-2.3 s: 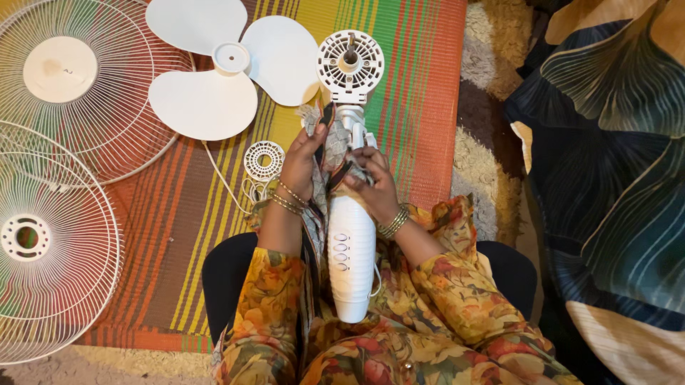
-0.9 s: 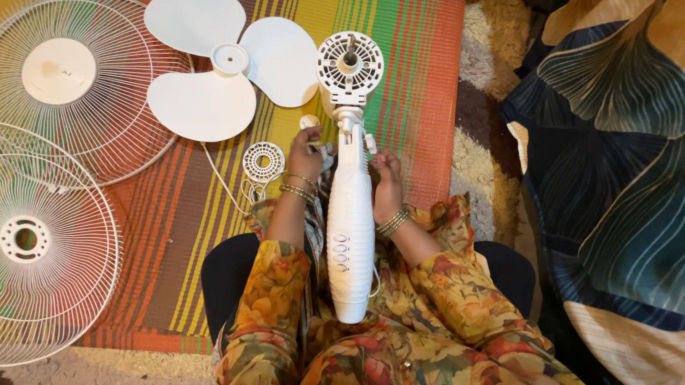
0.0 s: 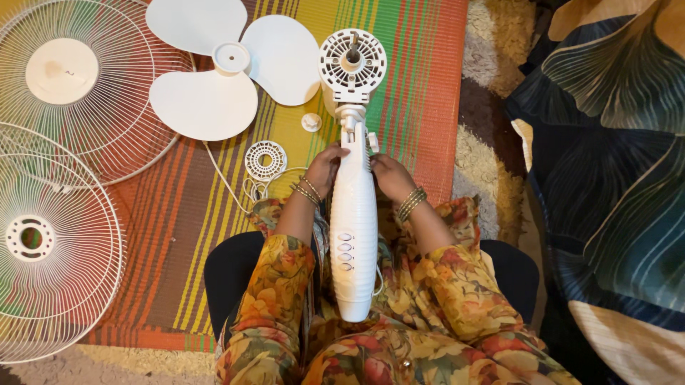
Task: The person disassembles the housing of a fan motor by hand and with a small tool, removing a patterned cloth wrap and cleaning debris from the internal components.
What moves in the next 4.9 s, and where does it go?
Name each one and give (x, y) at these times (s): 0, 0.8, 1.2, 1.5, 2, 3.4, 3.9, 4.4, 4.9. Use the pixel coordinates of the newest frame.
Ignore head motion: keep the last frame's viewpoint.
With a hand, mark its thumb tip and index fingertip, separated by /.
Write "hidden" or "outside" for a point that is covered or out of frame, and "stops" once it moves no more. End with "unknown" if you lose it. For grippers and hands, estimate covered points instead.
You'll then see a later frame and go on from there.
striped patterned cloth: (319, 230) (402, 189) (397, 184) (396, 184) (397, 162) (365, 172) (344, 183) (368, 185) (370, 182)
left hand: (347, 149)/(353, 146) (353, 142)/(354, 149) (356, 144)/(359, 148) (356, 144)/(362, 149) (357, 142)/(359, 141) (353, 142)/(359, 142) (361, 142)/(363, 140) stops
right hand: (372, 161)/(370, 161) (440, 170)/(437, 170) (429, 168)/(426, 168) (417, 182)/(436, 189) (406, 150)/(408, 147) (364, 174)/(367, 167) (344, 194)/(353, 184) (358, 195)/(373, 179) (358, 195)/(377, 184)

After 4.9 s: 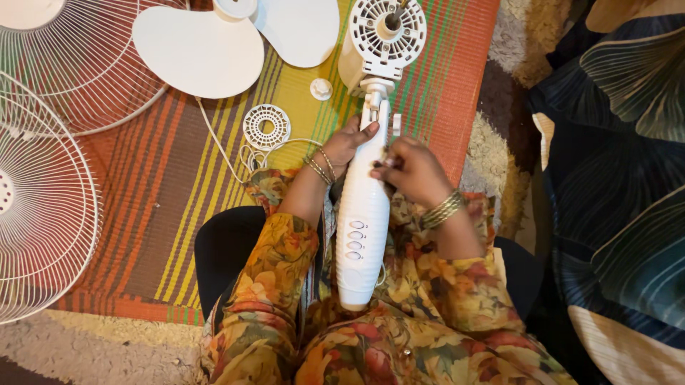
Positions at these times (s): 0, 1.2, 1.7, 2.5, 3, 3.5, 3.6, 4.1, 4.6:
striped patterned cloth: (386, 164) (371, 160) (370, 160) (387, 161) (408, 151) (407, 139) (404, 138) (385, 138) (382, 140)
left hand: (378, 123)/(379, 123) (380, 135)/(380, 123) (379, 133)/(378, 119) (379, 131)/(378, 116) (368, 115)/(356, 102) (399, 138)/(391, 141) (395, 133)/(387, 143) (379, 119)/(378, 132) (370, 119)/(368, 129)
right hand: (372, 176)/(393, 167) (355, 168)/(394, 119) (355, 170)/(397, 114) (374, 171)/(386, 117) (423, 123)/(430, 122) (428, 124)/(423, 118) (423, 126)/(420, 130) (388, 157)/(395, 148) (389, 166)/(387, 159)

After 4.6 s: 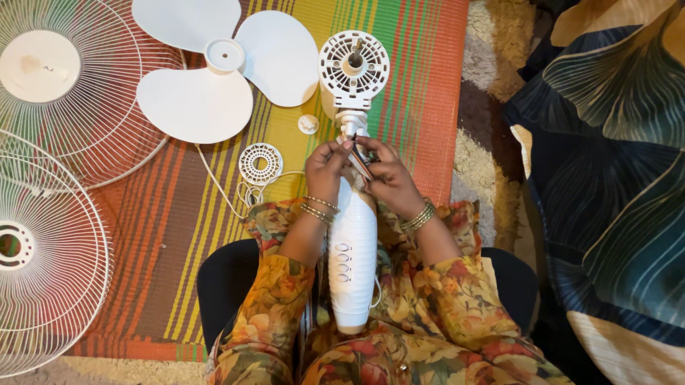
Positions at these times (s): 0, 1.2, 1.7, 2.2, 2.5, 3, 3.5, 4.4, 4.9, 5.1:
striped patterned cloth: (359, 163) (381, 182) (264, 302) (404, 229) (413, 245) (277, 264) (267, 257) (265, 253) stops
white fan body with motor: (353, 187) (355, 200) (362, 242) (368, 251) (366, 233) (355, 183) (355, 179) stops
left hand: (346, 145)/(344, 153) (351, 202)/(331, 178) (381, 300)/(335, 246) (384, 306)/(336, 252) (382, 292)/(335, 244) (334, 172)/(345, 170) (341, 164)/(362, 166) stops
right hand: (369, 187)/(366, 180) (410, 146)/(398, 155) (398, 166)/(393, 173) (598, 181)/(594, 181) (602, 176)/(583, 171) (372, 189)/(367, 175) (364, 194)/(348, 187) (359, 200)/(349, 193) (381, 196)/(369, 191) (375, 197)/(365, 194)

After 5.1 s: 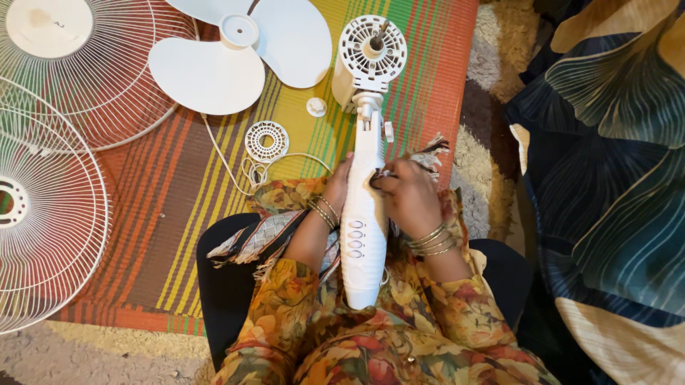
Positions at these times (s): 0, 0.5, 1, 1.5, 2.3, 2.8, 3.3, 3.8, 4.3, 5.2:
striped patterned cloth: (273, 233) (272, 234) (269, 236) (271, 235) (269, 237) (271, 236) (272, 235) (274, 233) (275, 233) (332, 205)
left hand: (351, 155)/(371, 161) (349, 154)/(372, 159) (349, 154)/(369, 160) (349, 155)/(367, 161) (336, 150)/(371, 159) (337, 152)/(365, 155) (339, 152)/(366, 160) (357, 154)/(353, 143) (378, 171)/(370, 148) (214, 195)/(234, 205)
right hand: (385, 187)/(375, 183) (377, 189)/(366, 184) (398, 195)/(385, 186) (400, 195)/(391, 189) (380, 182)/(369, 179) (359, 186)/(354, 181) (388, 170)/(381, 172) (399, 160)/(393, 158) (383, 162)/(384, 156) (398, 152)/(392, 155)

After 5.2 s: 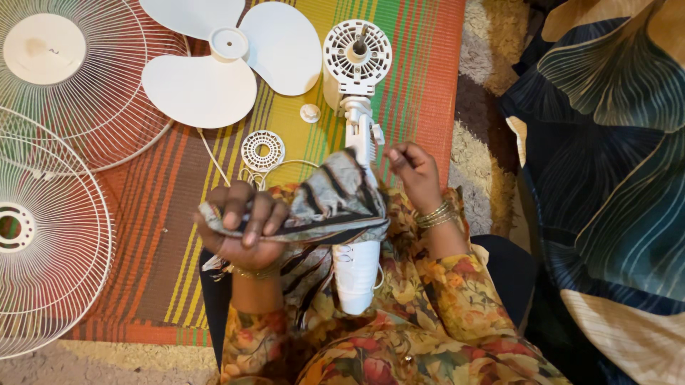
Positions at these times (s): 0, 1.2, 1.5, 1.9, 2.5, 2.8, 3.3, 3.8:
striped patterned cloth: (321, 214) (337, 233) (337, 233) (338, 234) (347, 228) (350, 230) (356, 229) (350, 230)
left hand: (201, 212)/(221, 220) (342, 185)/(341, 170) (331, 197)/(335, 192) (341, 196)/(342, 186) (358, 183)/(350, 185) (373, 190)/(345, 174) (371, 201)/(350, 190) (375, 201)/(356, 175)
right hand: (390, 153)/(385, 156) (346, 189)/(380, 142) (348, 187)/(379, 142) (365, 164)/(375, 145) (373, 151)/(354, 157) (374, 152)/(362, 156) stops

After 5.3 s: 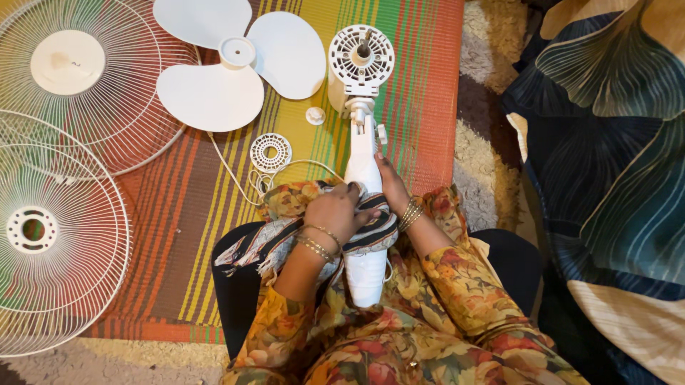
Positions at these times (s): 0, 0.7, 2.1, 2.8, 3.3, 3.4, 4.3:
striped patterned cloth: (351, 231) (354, 229) (364, 232) (345, 226) (320, 232) (320, 229) (359, 228)
left hand: (377, 215)/(354, 194) (378, 208)/(342, 192) (387, 211)/(349, 174) (375, 206)/(350, 190) (385, 207)/(380, 195) (384, 208)/(379, 186) (377, 206)/(355, 186)

